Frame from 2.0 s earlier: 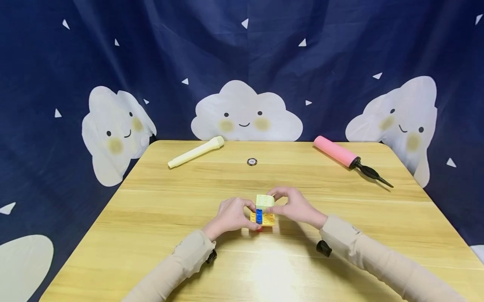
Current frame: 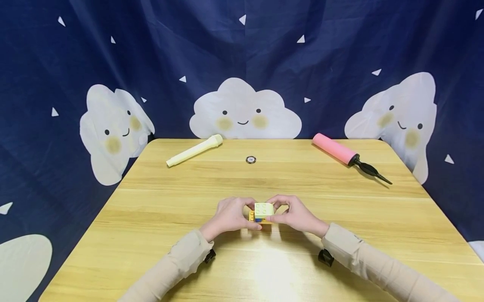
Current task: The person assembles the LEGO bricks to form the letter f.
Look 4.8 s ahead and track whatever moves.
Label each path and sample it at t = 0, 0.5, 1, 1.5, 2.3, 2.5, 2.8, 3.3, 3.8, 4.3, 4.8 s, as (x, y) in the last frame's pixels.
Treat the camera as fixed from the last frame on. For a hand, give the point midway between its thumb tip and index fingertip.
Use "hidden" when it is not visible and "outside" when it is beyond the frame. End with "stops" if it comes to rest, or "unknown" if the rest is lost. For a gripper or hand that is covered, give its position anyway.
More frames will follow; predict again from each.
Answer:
pale green LEGO brick: (263, 210) (263, 209) (264, 209) (264, 209) (263, 209) (264, 209) (264, 210) (265, 210) (266, 211) (273, 201) (281, 179)
yellow, blue and red LEGO assembly: (259, 221) (259, 222) (259, 222) (259, 222) (259, 222) (259, 222) (259, 222) (260, 222) (260, 221) (268, 212) (276, 192)
left hand: (259, 219) (258, 212) (258, 213) (258, 213) (253, 219) (253, 219) (253, 219) (255, 218) (253, 220) (261, 210) (268, 190)
right hand: (264, 214) (265, 215) (265, 215) (265, 215) (265, 215) (264, 214) (267, 216) (267, 222) (268, 222) (276, 212) (284, 191)

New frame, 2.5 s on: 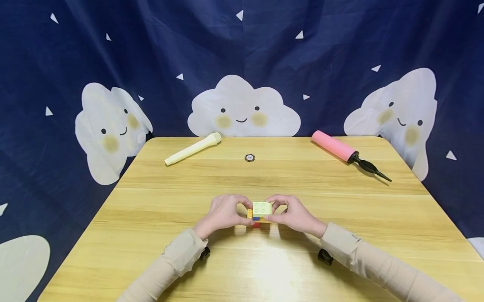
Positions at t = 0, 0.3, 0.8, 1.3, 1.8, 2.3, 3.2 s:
pale green LEGO brick: (262, 208) (262, 209) (264, 209) (264, 209) (271, 200) (279, 178) (280, 172)
yellow, blue and red LEGO assembly: (258, 221) (258, 221) (259, 221) (259, 220) (267, 210) (274, 190) (277, 183)
left hand: (252, 218) (252, 218) (253, 217) (252, 219) (259, 208) (267, 188) (268, 186)
right hand: (263, 213) (265, 215) (266, 221) (267, 221) (275, 211) (283, 190) (284, 180)

